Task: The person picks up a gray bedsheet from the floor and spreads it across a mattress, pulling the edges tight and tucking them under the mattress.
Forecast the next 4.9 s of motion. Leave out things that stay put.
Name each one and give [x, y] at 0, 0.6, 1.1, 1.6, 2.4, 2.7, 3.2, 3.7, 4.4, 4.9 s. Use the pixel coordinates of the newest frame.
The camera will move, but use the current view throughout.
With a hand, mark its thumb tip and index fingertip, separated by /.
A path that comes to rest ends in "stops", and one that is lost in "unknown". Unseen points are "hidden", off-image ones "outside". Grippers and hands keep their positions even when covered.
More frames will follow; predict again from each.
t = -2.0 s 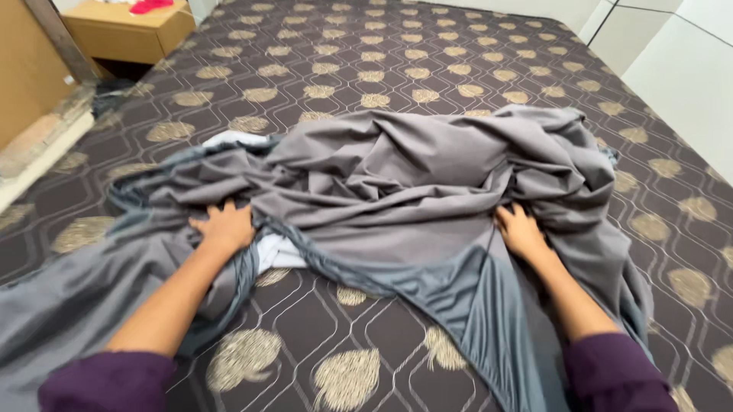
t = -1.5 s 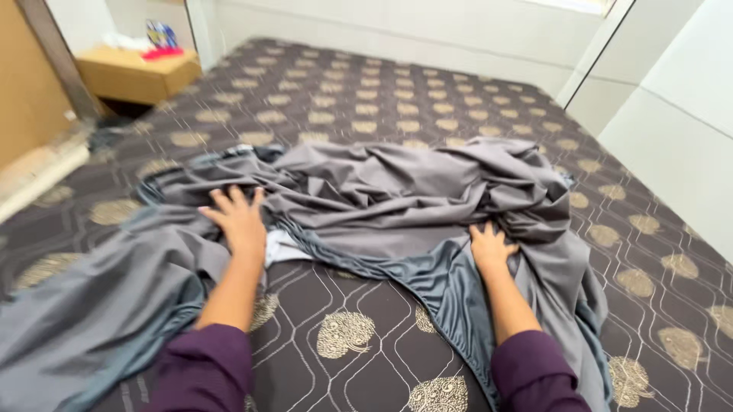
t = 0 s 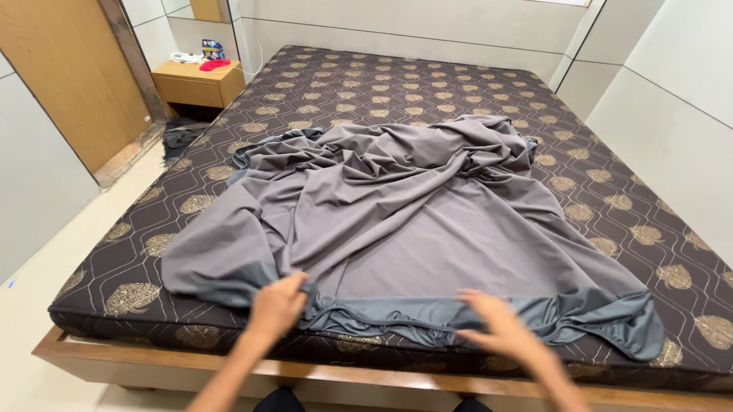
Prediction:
gray fitted bedsheet: [395, 229] [427, 220] [397, 211] [375, 244] [390, 246] [390, 234] [377, 226] [379, 225] [379, 229] [370, 224]
left hand: [304, 289]/[305, 277] [211, 269]/[217, 251] [38, 159]/[38, 154] [115, 329]/[97, 301] [243, 266]/[230, 249] [237, 242]/[224, 227] [224, 213]/[212, 204] [259, 263]/[250, 242] [298, 302]/[285, 268] [239, 294]/[225, 267]
right hand: [463, 337]/[462, 299] [509, 275]/[496, 278] [426, 291]/[423, 289] [443, 353]/[436, 333] [441, 328]/[444, 296] [373, 285]/[373, 253] [362, 279]/[367, 249] [364, 282]/[366, 248] [355, 280]/[365, 245] [463, 309]/[478, 280]

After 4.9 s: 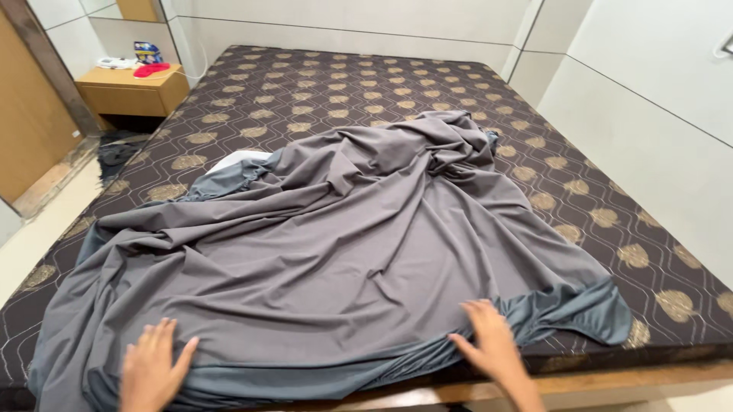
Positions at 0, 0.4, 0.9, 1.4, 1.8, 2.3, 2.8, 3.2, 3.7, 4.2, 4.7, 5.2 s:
gray fitted bedsheet: [344, 252] [334, 253] [334, 254] [358, 256] [367, 258] [374, 262] [367, 255] [371, 248] [367, 253] [368, 266] [367, 267] [340, 256]
left hand: [200, 347]/[181, 317] [315, 383]/[317, 325] [301, 336]/[287, 317] [329, 316]/[321, 279] [350, 317]/[340, 277] [379, 321]/[359, 274] [297, 258]/[294, 246] [306, 232]/[294, 220] [304, 304]/[293, 272] [125, 346]/[113, 316] [72, 391]/[58, 395] [60, 379]/[63, 376]
right hand: [449, 336]/[461, 303] [488, 346]/[513, 322] [546, 339]/[568, 328] [614, 374]/[637, 371] [568, 305]/[584, 307] [499, 308]/[513, 279] [505, 295]/[518, 274] [504, 295]/[517, 274] [503, 292]/[516, 270] [427, 346]/[430, 313] [457, 348]/[465, 316] [435, 331]/[445, 304]

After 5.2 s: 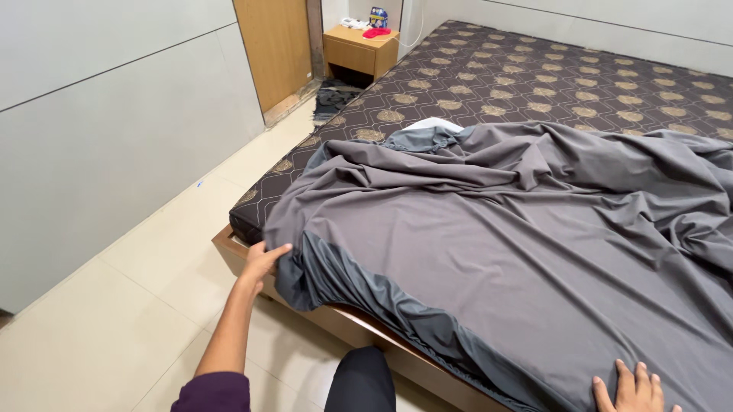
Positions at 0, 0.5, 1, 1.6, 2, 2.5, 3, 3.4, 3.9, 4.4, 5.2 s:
gray fitted bedsheet: [515, 246] [513, 243] [495, 229] [494, 230] [507, 235] [507, 246] [505, 248] [496, 253] [496, 254] [492, 249] [503, 226]
left hand: [286, 243]/[284, 243] [296, 249]/[302, 250] [243, 203]/[241, 202] [305, 241]/[293, 219] [280, 196]/[277, 191] [365, 275]/[361, 268] [403, 286]/[401, 252] [406, 287]/[402, 250] [416, 286]/[413, 248] [422, 287]/[421, 247] [435, 190]/[426, 170]
right hand: [590, 369]/[617, 349] [389, 316]/[395, 281] [376, 303]/[377, 271] [378, 300]/[381, 270] [383, 295]/[388, 282] [405, 303]/[407, 292] [508, 337]/[516, 338] [557, 343]/[562, 348] [623, 355]/[636, 363] [649, 349]/[675, 340] [481, 254]/[501, 234]

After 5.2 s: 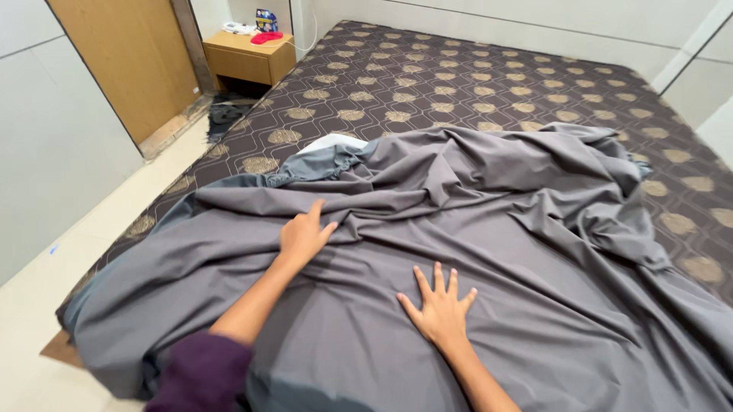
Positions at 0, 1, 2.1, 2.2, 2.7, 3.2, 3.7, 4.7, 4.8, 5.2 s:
gray fitted bedsheet: [418, 257] [406, 259] [419, 290] [414, 290] [431, 295] [421, 299] [442, 300] [456, 275] [460, 272] [451, 281]
left hand: [336, 228]/[321, 205] [325, 270]/[318, 244] [324, 315]/[313, 274] [323, 315]/[313, 274] [337, 333]/[322, 299] outside/[403, 388] outside/[423, 373] [472, 371]/[475, 323] [474, 371]/[476, 324] [475, 377]/[476, 329]
right hand: [399, 297]/[418, 266] [399, 302]/[419, 268] [494, 380]/[510, 343] outside/[579, 393] outside outside outside [687, 355]/[719, 342] [636, 327]/[646, 309] [650, 303]/[677, 293]

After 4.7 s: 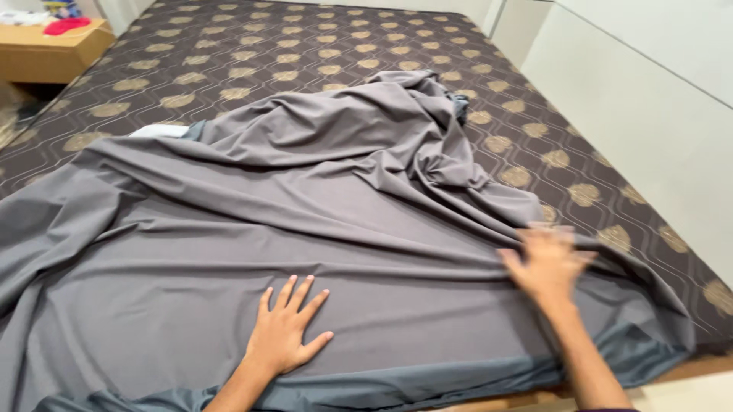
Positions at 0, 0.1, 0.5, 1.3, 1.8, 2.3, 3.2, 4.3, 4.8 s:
gray fitted bedsheet: [309, 246] [314, 242] [312, 252] [301, 252] [303, 261] [328, 264] [271, 270] [213, 292] [227, 266]
left hand: [330, 333]/[326, 287] [331, 333]/[326, 288] [332, 337]/[327, 292] [326, 336]/[319, 290] [325, 333]/[319, 292] outside/[260, 379] outside outside outside
right hand: [511, 256]/[531, 237] [473, 245]/[482, 227] [485, 221]/[505, 207] [438, 216]/[456, 198] [411, 353]/[410, 304] [427, 356]/[433, 312] outside [154, 410]/[167, 383] [125, 385]/[153, 353]

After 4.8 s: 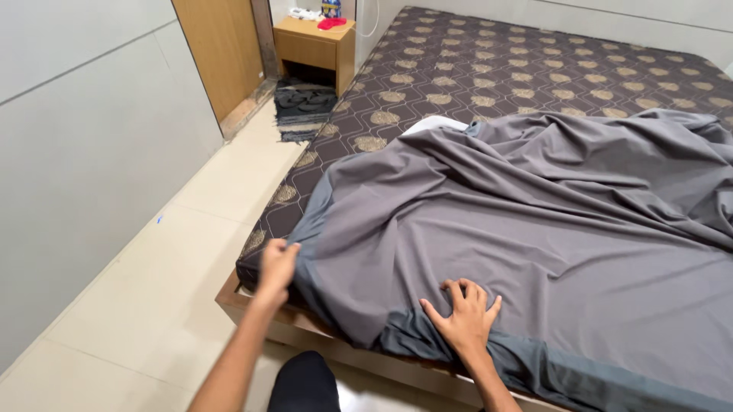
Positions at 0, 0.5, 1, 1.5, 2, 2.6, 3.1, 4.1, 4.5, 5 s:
gray fitted bedsheet: [527, 240] [514, 246] [509, 246] [496, 228] [445, 200] [440, 205] [480, 227] [520, 255] [533, 264] [510, 255]
left hand: [298, 248]/[290, 250] [229, 248]/[223, 230] [271, 256]/[255, 240] [272, 218]/[265, 206] [269, 214]/[260, 209] [266, 210]/[260, 209] [275, 211]/[265, 212] [329, 274]/[332, 260] [340, 267]/[332, 267] [240, 280]/[232, 277]
right hand: [424, 304]/[444, 289] [421, 304]/[439, 288] [420, 299]/[438, 285] [371, 219]/[368, 212] [353, 165]/[361, 155] [368, 236]/[373, 224] [412, 316]/[409, 297] [426, 295]/[429, 291] [410, 321]/[417, 315] [399, 356]/[396, 348]

